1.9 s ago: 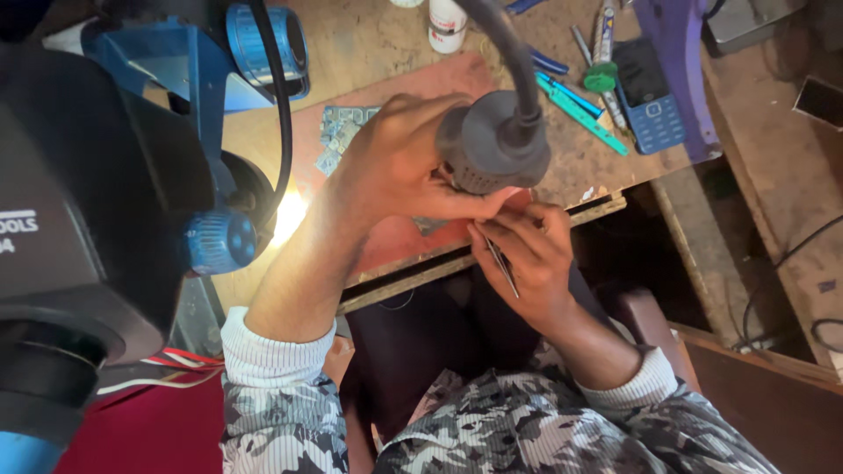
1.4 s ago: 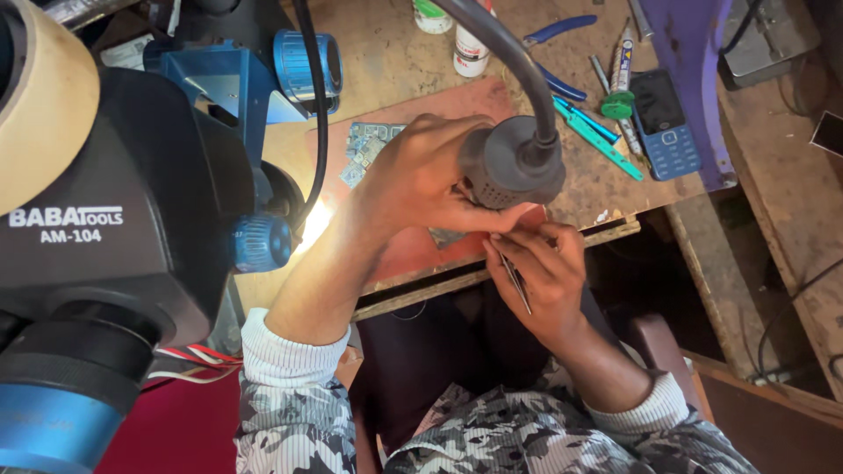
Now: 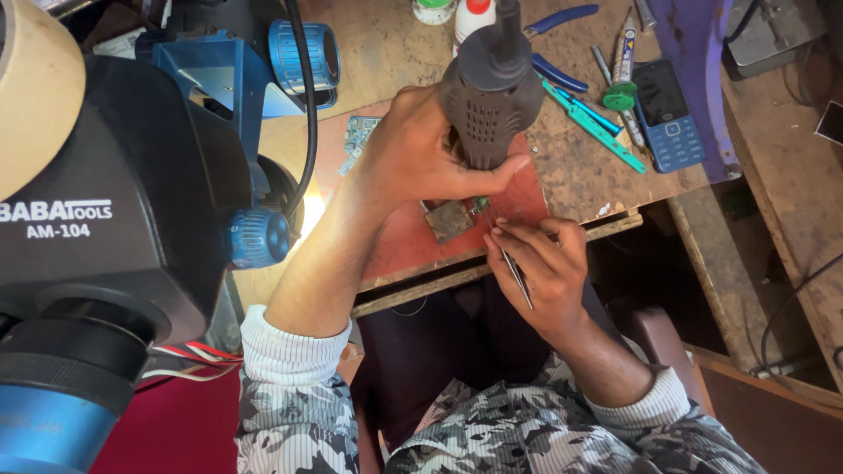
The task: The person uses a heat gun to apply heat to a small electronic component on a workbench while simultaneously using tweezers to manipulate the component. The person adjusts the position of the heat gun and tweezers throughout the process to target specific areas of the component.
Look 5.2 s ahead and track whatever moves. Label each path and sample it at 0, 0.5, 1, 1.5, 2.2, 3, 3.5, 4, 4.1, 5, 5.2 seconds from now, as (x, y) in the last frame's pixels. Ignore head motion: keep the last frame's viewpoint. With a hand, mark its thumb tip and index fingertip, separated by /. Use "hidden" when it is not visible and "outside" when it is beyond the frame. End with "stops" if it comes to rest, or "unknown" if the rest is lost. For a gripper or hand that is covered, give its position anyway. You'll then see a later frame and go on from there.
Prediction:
dark grey heat gun: (490, 100) (493, 101) (487, 91) (488, 95) (488, 93) (491, 93) (487, 90) stops

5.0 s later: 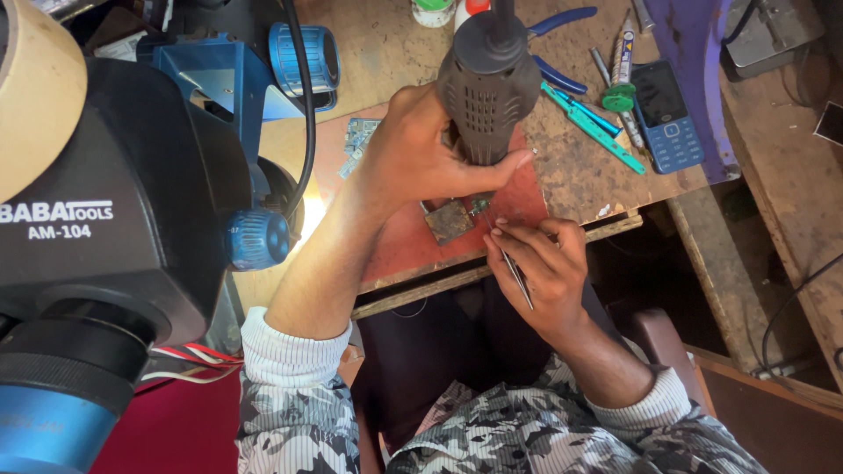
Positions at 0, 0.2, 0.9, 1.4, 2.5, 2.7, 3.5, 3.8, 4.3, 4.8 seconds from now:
dark grey heat gun: (489, 87) (487, 84) (484, 79) (488, 80) (482, 75) (484, 76) (485, 74) (474, 70) (438, 69) (441, 69)
metal tweezers: (514, 271) (514, 272) (512, 271) (513, 270) (515, 273) (516, 273) (514, 271) (517, 274) (541, 244) (537, 240)
left hand: (520, 164)/(500, 106) (518, 160)/(497, 102) (518, 159)/(493, 101) (518, 160)/(497, 102) (517, 152)/(492, 98) (518, 155)/(494, 102) (516, 154)/(492, 98) (512, 149)/(486, 101) (505, 129)/(477, 89) (504, 128)/(479, 84)
right hand: (489, 244)/(495, 233) (490, 242)/(496, 233) (487, 242)/(495, 233) (488, 244)/(495, 233) (489, 242)/(496, 233) (490, 242)/(496, 233) (490, 242)/(497, 233) (492, 242)/(498, 235) (519, 217)/(526, 206) (516, 215)/(524, 202)

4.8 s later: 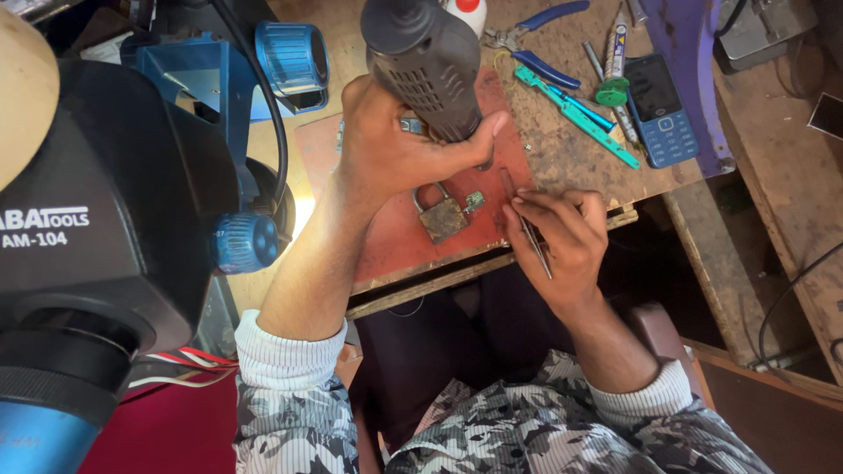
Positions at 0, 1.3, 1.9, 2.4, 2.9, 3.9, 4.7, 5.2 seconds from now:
dark grey heat gun: (428, 66) (449, 79) (467, 86) (476, 93) (485, 100) (488, 99) (484, 94) (484, 90)
metal tweezers: (531, 236) (516, 265) stops
left hand: (493, 124)/(466, 80) (499, 148)/(468, 100) (502, 160)/(478, 104) (504, 167)/(489, 107) (503, 174)/(491, 113) (499, 171)/(488, 111) (507, 168)/(490, 108) (509, 167)/(492, 108)
right hand: (509, 211)/(517, 198) (487, 238)/(491, 230) stops

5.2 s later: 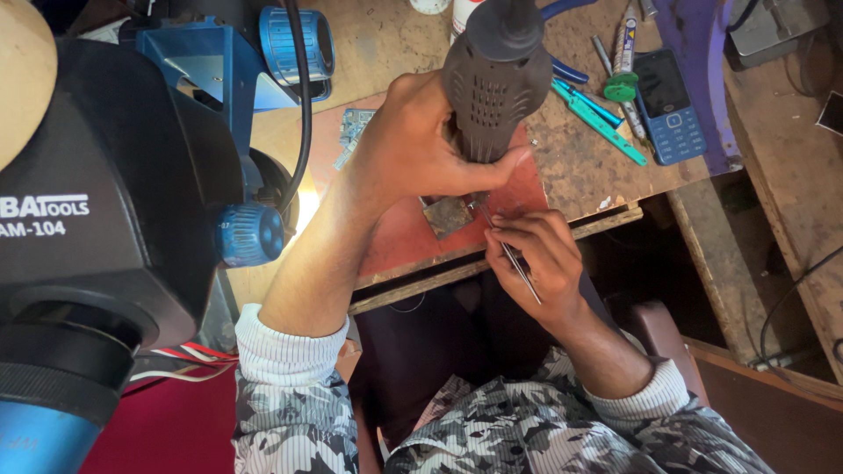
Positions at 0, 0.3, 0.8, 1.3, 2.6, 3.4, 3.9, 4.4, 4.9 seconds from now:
dark grey heat gun: (495, 82) (500, 82) (495, 77) (494, 74) (445, 64) (451, 65) (456, 72) (468, 75) (472, 70)
metal tweezers: (516, 265) (516, 265) (517, 264) hidden (549, 228) (553, 236) (546, 251) (521, 266) (529, 261)
left hand: (518, 161)/(503, 100) (519, 160)/(504, 96) (519, 155)/(503, 95) (517, 153)/(502, 94) (506, 117)/(473, 79) (508, 122)/(474, 74) (509, 142)/(477, 90) (511, 146)/(482, 88) (512, 147)/(486, 90)

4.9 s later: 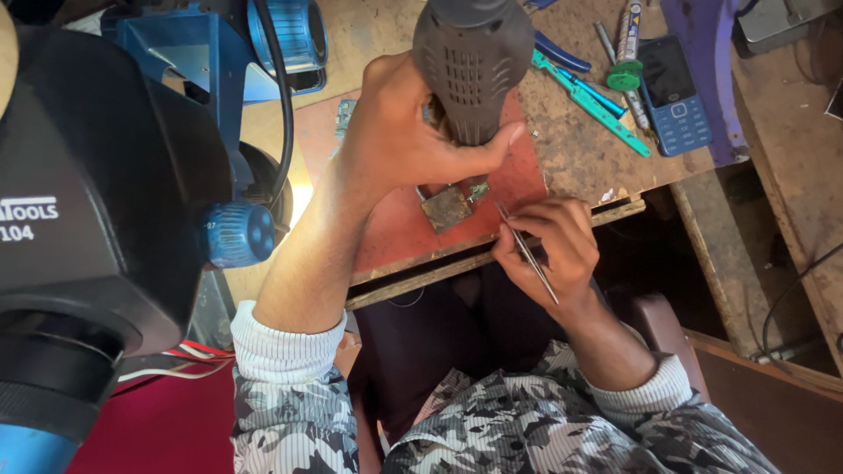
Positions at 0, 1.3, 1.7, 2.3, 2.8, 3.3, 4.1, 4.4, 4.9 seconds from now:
dark grey heat gun: (472, 58) (443, 48) stops
metal tweezers: (528, 255) (544, 221) (541, 218) (551, 218) (562, 214) (587, 198) (578, 199) (575, 197) (573, 191)
left hand: (512, 139)/(486, 79) (507, 98)/(473, 58) (507, 103)/(473, 63) (507, 102)/(473, 55) (504, 102)/(468, 59) (504, 104)/(471, 59) (507, 99)/(477, 58) stops
right hand: (502, 224)/(514, 219) (522, 196)/(537, 188) (519, 196)/(534, 188) (527, 192)/(542, 183) (532, 194)/(545, 181) (545, 194)/(564, 169) (547, 190)/(555, 176) (548, 196)/(552, 184) (543, 195)/(549, 179)

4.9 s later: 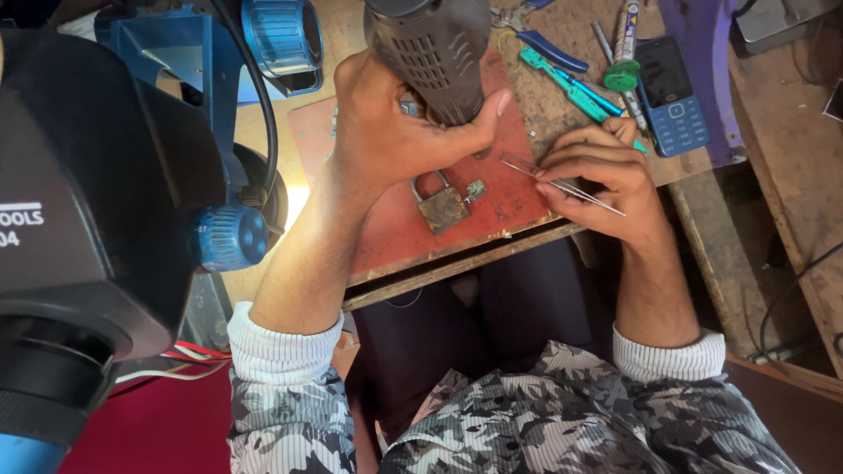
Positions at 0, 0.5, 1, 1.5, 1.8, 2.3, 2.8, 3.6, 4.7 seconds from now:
dark grey heat gun: (432, 49) (432, 49) (441, 59) (444, 61) (442, 62) (441, 61) (443, 70) (437, 64) (414, 117)
metal tweezers: (568, 188) (569, 186) (533, 244) (521, 248) (518, 249) (518, 251) (539, 216) (554, 209) (548, 211)
left hand: (497, 101)/(469, 53) (499, 100)/(471, 55) (499, 114)/(463, 74) (503, 112)/(463, 70) (501, 112)/(461, 70) (500, 112)/(459, 75) (500, 121)/(461, 78) (493, 120)/(467, 68) (490, 157)/(444, 116)
right hand: (538, 193)/(544, 177) (539, 188)/(544, 173) (504, 222)/(513, 219) (494, 224)/(502, 216) (494, 225)/(499, 217) (489, 225)/(499, 217) (516, 202)/(520, 182) (515, 205)/(517, 192) (509, 204)/(511, 195)

